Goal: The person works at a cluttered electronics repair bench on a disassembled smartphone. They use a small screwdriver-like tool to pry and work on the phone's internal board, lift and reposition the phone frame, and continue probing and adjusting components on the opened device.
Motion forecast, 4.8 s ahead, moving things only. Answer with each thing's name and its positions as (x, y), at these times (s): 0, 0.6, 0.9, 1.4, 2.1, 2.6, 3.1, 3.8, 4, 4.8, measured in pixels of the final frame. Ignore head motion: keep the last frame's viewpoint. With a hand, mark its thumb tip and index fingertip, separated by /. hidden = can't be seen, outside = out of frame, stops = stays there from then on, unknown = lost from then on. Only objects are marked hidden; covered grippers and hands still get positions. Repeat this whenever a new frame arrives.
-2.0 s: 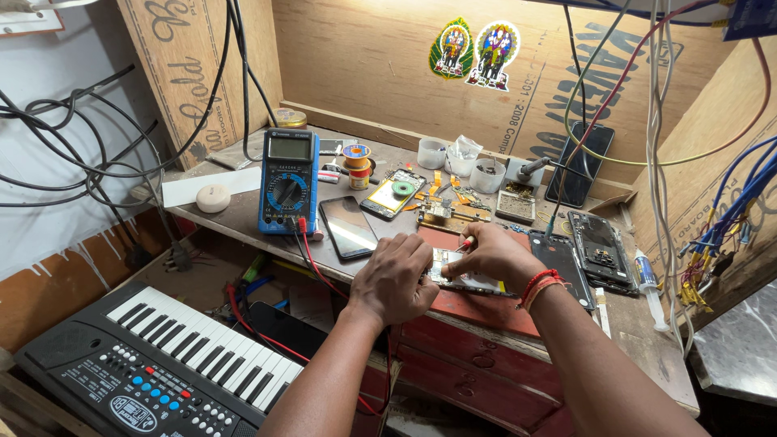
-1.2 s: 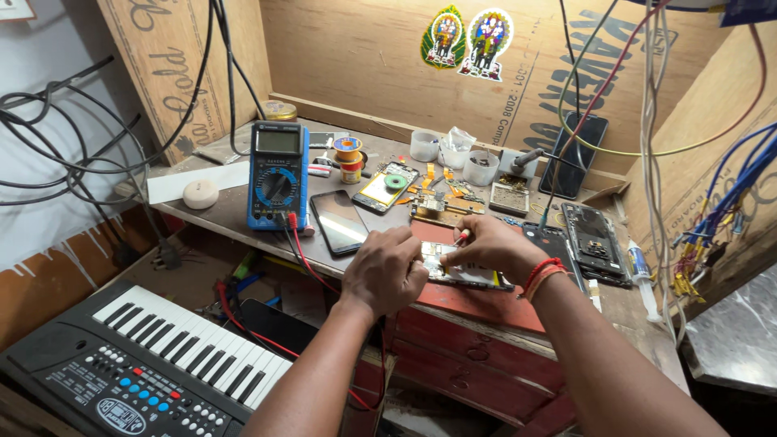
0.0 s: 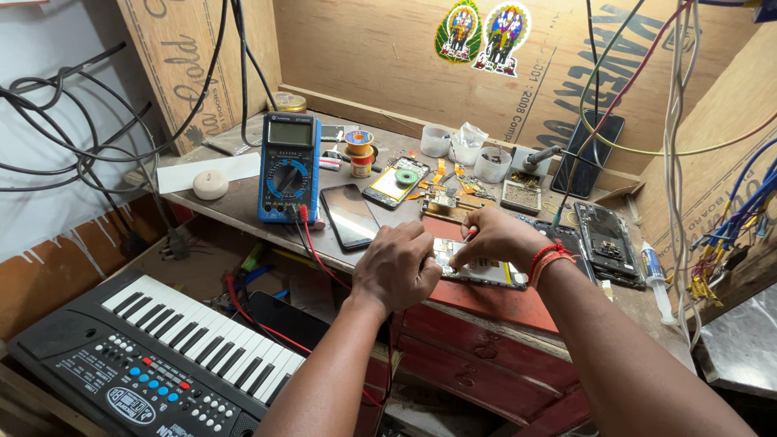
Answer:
left hand: (432, 262)/(424, 259) (432, 263)/(424, 258) (432, 260)/(423, 256) (431, 259)/(424, 255) (428, 265)/(428, 255) (429, 278)/(441, 259) (428, 277)/(443, 258) (430, 278)/(443, 259) (429, 276)/(435, 264) (432, 278)/(429, 268)

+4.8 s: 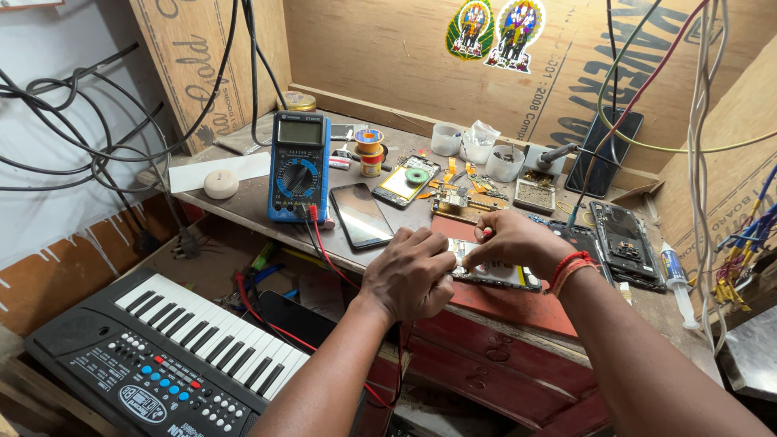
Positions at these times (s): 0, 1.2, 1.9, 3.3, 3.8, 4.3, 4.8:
small red and white screwdriver: (486, 234) (484, 234) (483, 235) (484, 236) (477, 234) (486, 233) (489, 251)
left hand: (445, 282)/(441, 271) (448, 282)/(444, 269) (449, 283)/(446, 270) (448, 282)/(446, 270) (448, 282)/(447, 269) (443, 283)/(442, 252) (446, 281)/(437, 253)

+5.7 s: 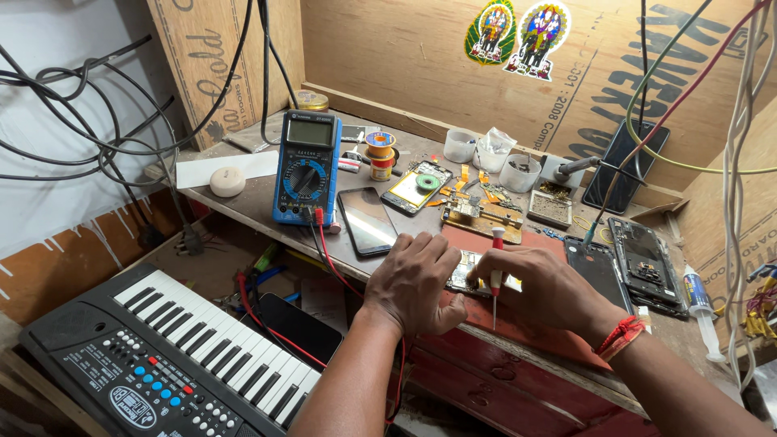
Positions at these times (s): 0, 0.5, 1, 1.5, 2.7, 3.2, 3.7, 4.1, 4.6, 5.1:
small red and white screwdriver: (497, 274) (500, 282) (509, 274) (503, 276) (492, 250) (480, 242) stops
right hand: (491, 295)/(478, 278) (498, 299)/(488, 285) (495, 290)/(501, 281) (493, 293)/(481, 277) (476, 273)/(486, 259) (470, 278)/(479, 250) stops

